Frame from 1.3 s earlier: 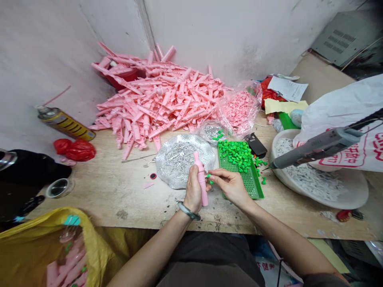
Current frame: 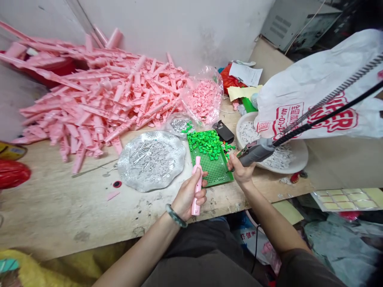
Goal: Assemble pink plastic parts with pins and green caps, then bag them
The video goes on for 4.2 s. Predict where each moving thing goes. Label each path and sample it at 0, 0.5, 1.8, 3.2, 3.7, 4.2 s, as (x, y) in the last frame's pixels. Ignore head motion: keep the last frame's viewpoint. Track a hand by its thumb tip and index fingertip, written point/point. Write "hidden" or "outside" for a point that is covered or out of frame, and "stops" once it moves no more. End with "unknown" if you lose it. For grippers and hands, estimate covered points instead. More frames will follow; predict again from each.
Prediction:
pink plastic tube with green caps: (197, 186) (199, 185) (125, 196) hidden hidden hidden
grey electric screwdriver: (254, 152) (255, 154) (244, 148) (249, 130) stops
white plastic bag with red print: (317, 100) (317, 100) (317, 100) (312, 100) (311, 111) (285, 125)
left hand: (200, 169)/(206, 174) (195, 165)/(206, 173) (120, 189)/(128, 193) (299, 88)/(307, 60) (313, 114)/(326, 100) (275, 113)/(272, 113)
right hand: (231, 155)/(235, 158) (230, 156)/(236, 160) (210, 159)/(213, 161) (264, 145)/(254, 137) (269, 131)/(262, 134) (289, 150)/(294, 131)

